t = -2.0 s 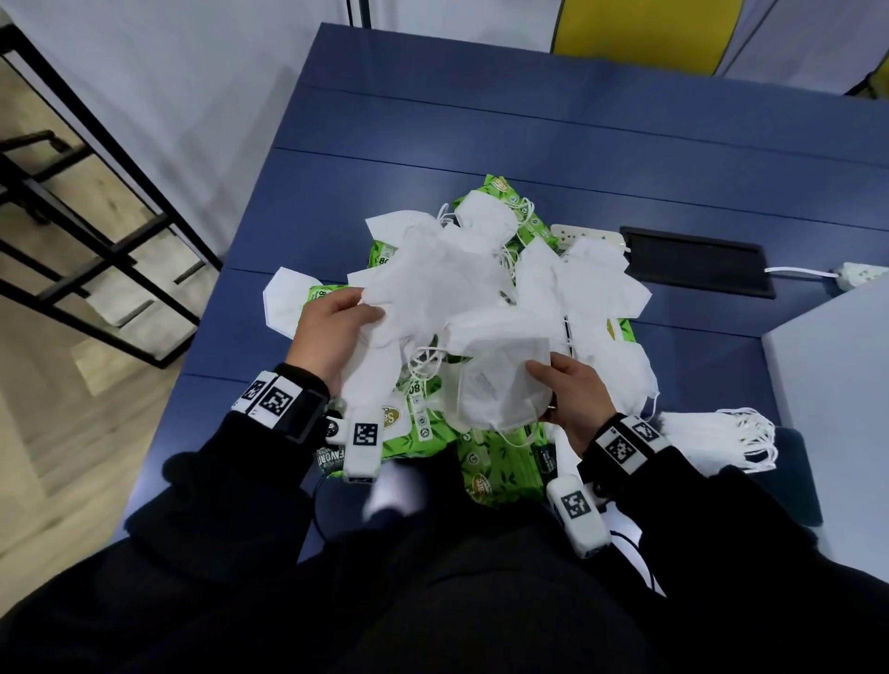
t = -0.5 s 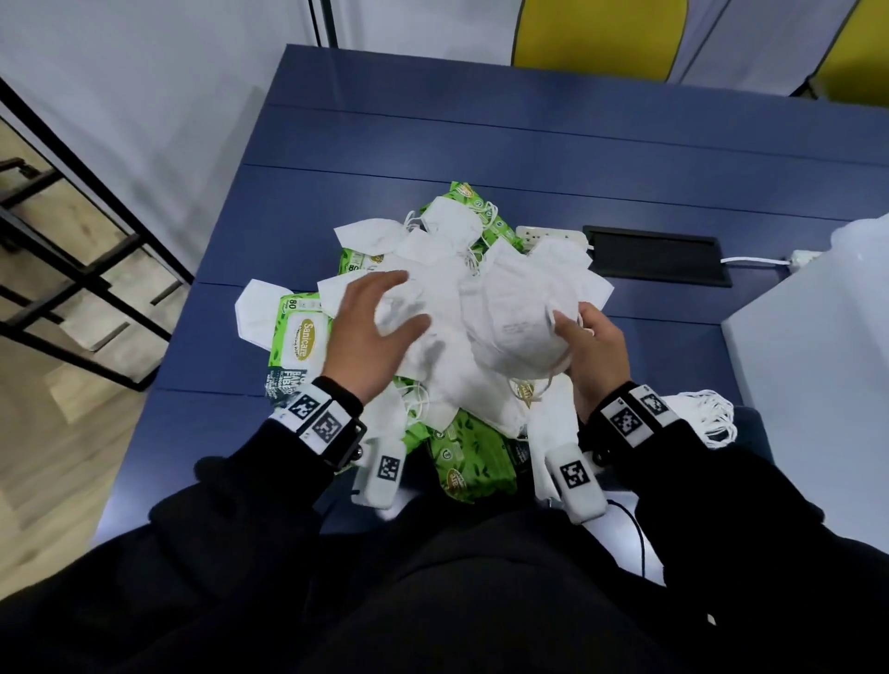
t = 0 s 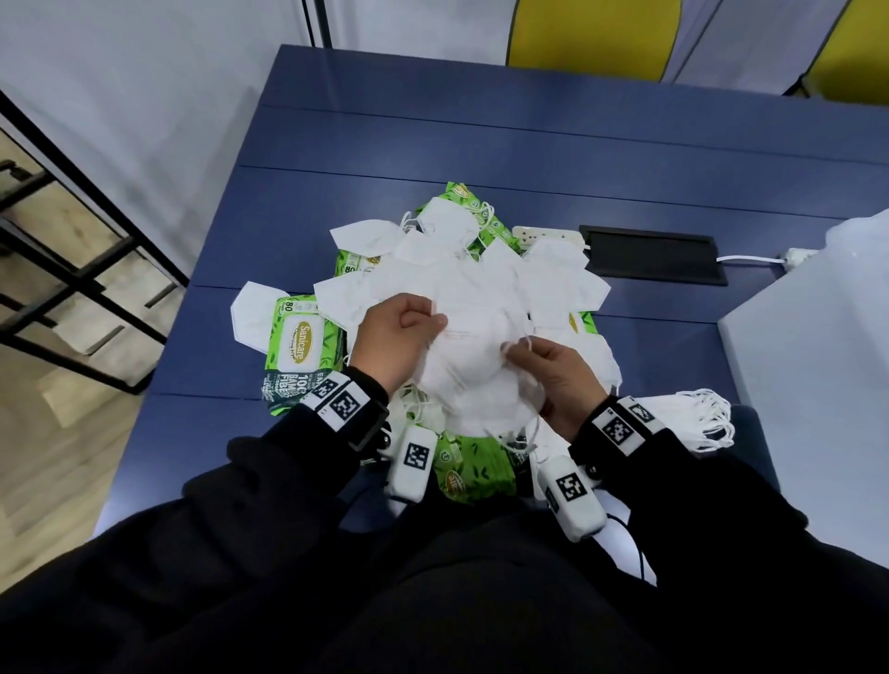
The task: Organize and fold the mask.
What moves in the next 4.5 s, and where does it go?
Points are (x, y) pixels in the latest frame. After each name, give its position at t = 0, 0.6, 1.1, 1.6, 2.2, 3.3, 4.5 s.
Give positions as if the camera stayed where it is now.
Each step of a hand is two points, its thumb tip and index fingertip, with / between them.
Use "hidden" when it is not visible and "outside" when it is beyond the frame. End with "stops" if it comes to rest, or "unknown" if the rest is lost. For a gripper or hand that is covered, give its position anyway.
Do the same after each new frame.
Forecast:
bunch of white folded masks: (479, 382) (475, 369) (469, 389) (450, 398) (481, 391) (452, 387) (440, 367)
white folded mask: (456, 333) (414, 286) (432, 330) (437, 360) (408, 318) (449, 376) hidden
left hand: (443, 321)/(434, 313) (391, 301)/(396, 289) (411, 359)/(420, 339) (409, 367)/(418, 361) (376, 342)/(374, 319) (426, 361)/(424, 359) (423, 333)/(427, 321)
right hand: (503, 347)/(502, 356) (501, 360)/(506, 356) (489, 363)/(490, 364) (463, 401)/(471, 379) (501, 388)/(490, 357) (483, 384)/(471, 384) (448, 389)/(452, 382)

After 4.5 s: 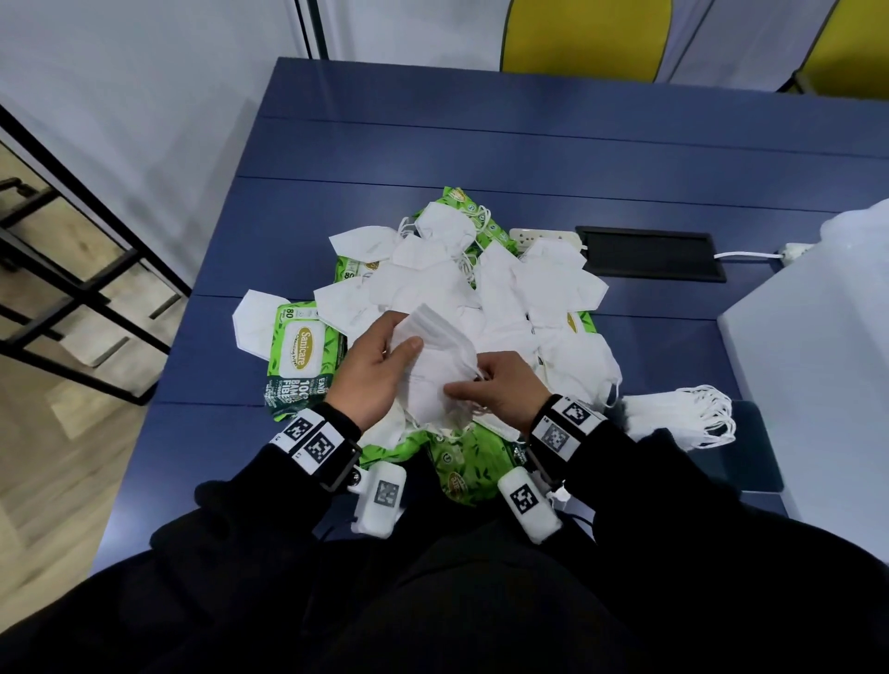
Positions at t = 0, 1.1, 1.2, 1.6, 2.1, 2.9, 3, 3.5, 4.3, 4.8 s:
bunch of white folded masks: (439, 368) (457, 384) (461, 384) (453, 381) (449, 444) (488, 452) (505, 457) (616, 403) (730, 414) (747, 423)
left hand: (420, 335)/(424, 323) (451, 363)/(455, 351) (451, 359)/(457, 346) (443, 361)/(447, 327) (426, 430)/(429, 406) (455, 456)/(460, 440) (473, 461)/(475, 442) (602, 417)/(583, 383) (702, 417)/(687, 398) (727, 432)/(713, 408)
right hand: (447, 390)/(451, 383) (474, 366)/(464, 342) (481, 353)/(468, 341) (457, 393)/(452, 361) (509, 417)/(509, 419) (530, 389)/(516, 364) (547, 389)/(530, 369) (709, 360)/(683, 355) (751, 431)/(761, 421) (744, 449)/(746, 425)

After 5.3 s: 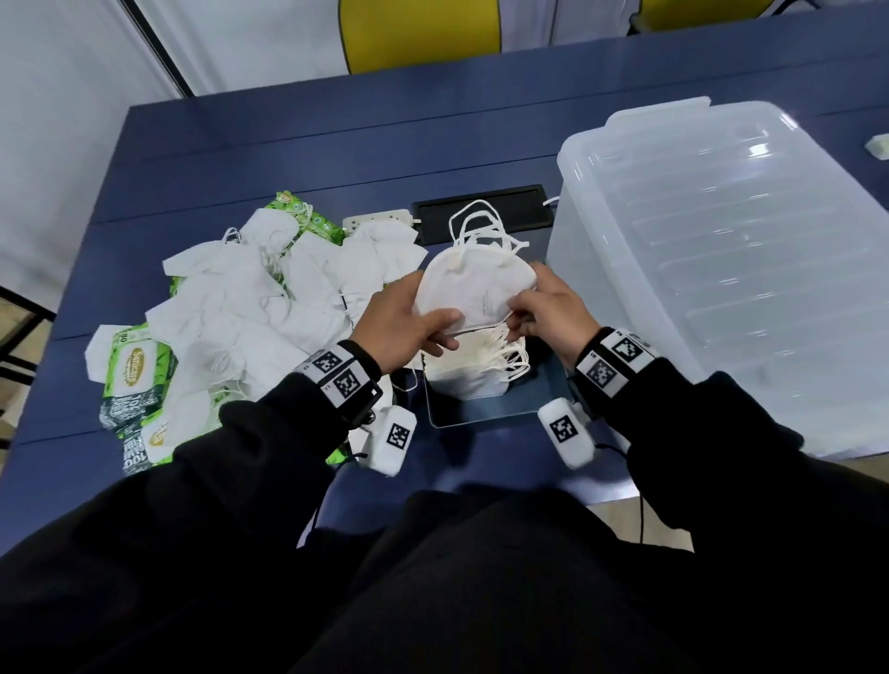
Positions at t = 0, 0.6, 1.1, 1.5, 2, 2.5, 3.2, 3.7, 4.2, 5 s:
bunch of white folded masks: (475, 286) (485, 379) (487, 379) (479, 379) (472, 377) (472, 376) (471, 374) (467, 376) (458, 382) (455, 381)
left hand: (456, 317)/(448, 290) (462, 390)/(451, 375) (444, 397)/(448, 371) (460, 394)/(450, 325) (449, 398)/(447, 346) (445, 394)/(447, 355) (468, 397)/(455, 339) (456, 396)/(450, 342) (458, 402)/(446, 344) (445, 391)/(423, 339)
right hand: (512, 305)/(505, 287) (512, 390)/(511, 371) (503, 390)/(523, 354) (494, 412)/(482, 318) (485, 397)/(477, 337) (480, 394)/(482, 348) (463, 395)/(469, 345) (468, 403)/(469, 329) (455, 401)/(456, 346) (455, 402)/(462, 338)

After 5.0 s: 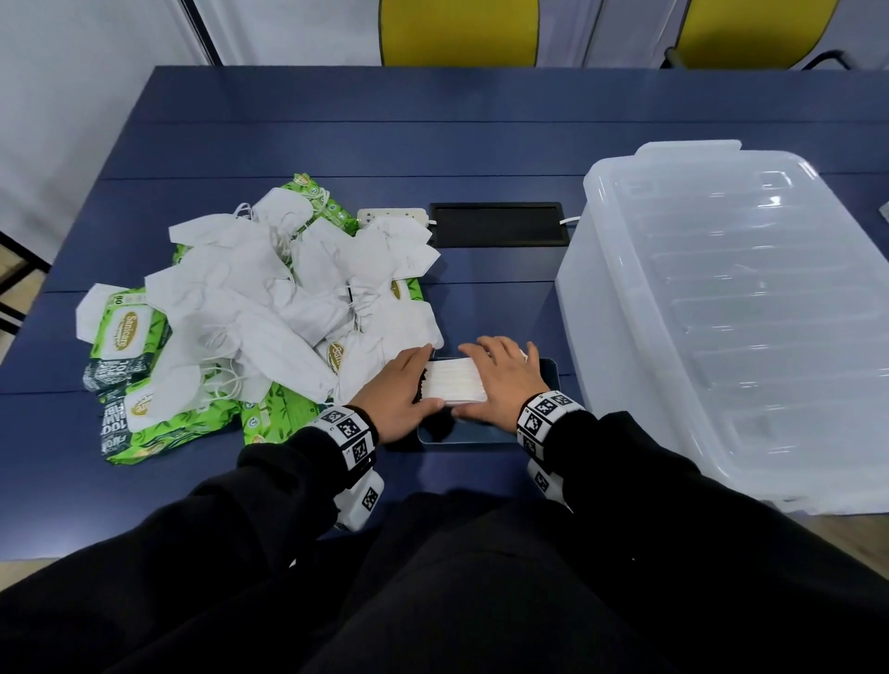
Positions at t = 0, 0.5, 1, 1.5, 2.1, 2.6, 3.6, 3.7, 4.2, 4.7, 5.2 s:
bunch of white folded masks: (453, 389) (454, 388) (455, 390) (450, 392) (454, 390) (459, 388) (465, 387) (464, 387) (465, 407) stops
left hand: (442, 397)/(425, 342) (439, 405)/(424, 346) (442, 422)/(416, 346) (447, 427)/(410, 351) (444, 414)/(425, 339) (447, 401)/(432, 345) (439, 384)/(438, 343) (442, 387)/(438, 342) (423, 362)/(422, 332) (344, 283)/(347, 271) (346, 201)/(349, 190)
right hand: (450, 410)/(464, 346) (445, 407)/(461, 343) (444, 414)/(473, 325) (444, 415)/(450, 336) (445, 410)/(458, 337) (452, 404)/(460, 345) (449, 397)/(463, 352) (448, 398)/(463, 350) (454, 317)/(458, 316) (443, 262)/(443, 262) (441, 217)/(446, 221)

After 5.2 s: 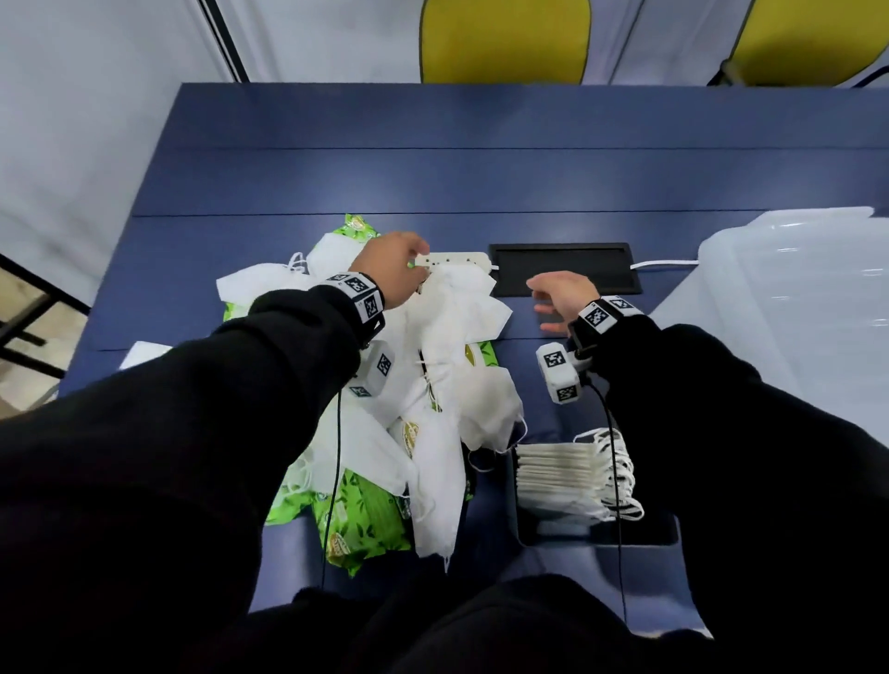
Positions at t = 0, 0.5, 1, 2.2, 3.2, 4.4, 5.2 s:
white folded mask: (458, 279) (463, 283) (449, 239) (334, 417) (341, 440) (334, 426) (367, 422)
white folded mask: (472, 314) (473, 318) (488, 298) (418, 403) (353, 436) hidden hidden
left hand: (423, 268)/(424, 253) (441, 265)/(438, 249) (424, 241)/(425, 241) (298, 433)/(285, 416) (311, 460)/(287, 443) (277, 405)/(281, 381) (241, 373)/(222, 356)
right hand: (525, 283)/(526, 284) (477, 309)/(481, 307) (506, 294)/(510, 290) (414, 435)/(417, 417) (328, 462)/(345, 430) (345, 409)/(335, 398) (373, 406)/(366, 398)

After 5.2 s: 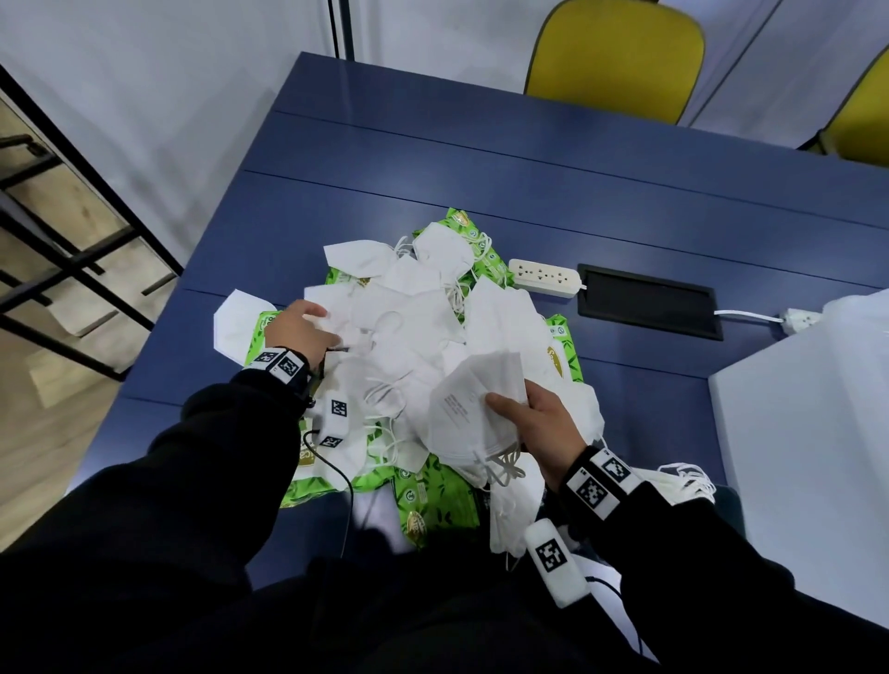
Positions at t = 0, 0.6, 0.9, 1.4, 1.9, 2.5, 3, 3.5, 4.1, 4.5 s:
white folded mask: (475, 410) (473, 417) (492, 415) (468, 437) (469, 431) (453, 417) (439, 406) (447, 385) (412, 343) (436, 371)
white folded mask: (336, 308) (337, 295) (335, 280) (464, 354) (472, 407) (453, 400) (436, 391) (446, 375) (410, 338) (435, 367)
left hand: (341, 339)/(325, 319) (326, 318)/(306, 292) (325, 298)/(295, 274) (421, 348)/(425, 341) (444, 402)/(441, 391) (436, 399)/(425, 358) (424, 405)/(417, 364) (431, 383)/(436, 336) (262, 297)/(258, 290) (255, 335)/(201, 326)
right hand: (492, 395)/(484, 387) (487, 404)/(479, 395) (508, 396)/(501, 395) (497, 394)/(486, 406) (519, 376)/(490, 387) (464, 454)/(463, 429) (526, 397)/(523, 399) (463, 369)/(465, 365) (437, 337)/(435, 336) (446, 353)/(442, 351)

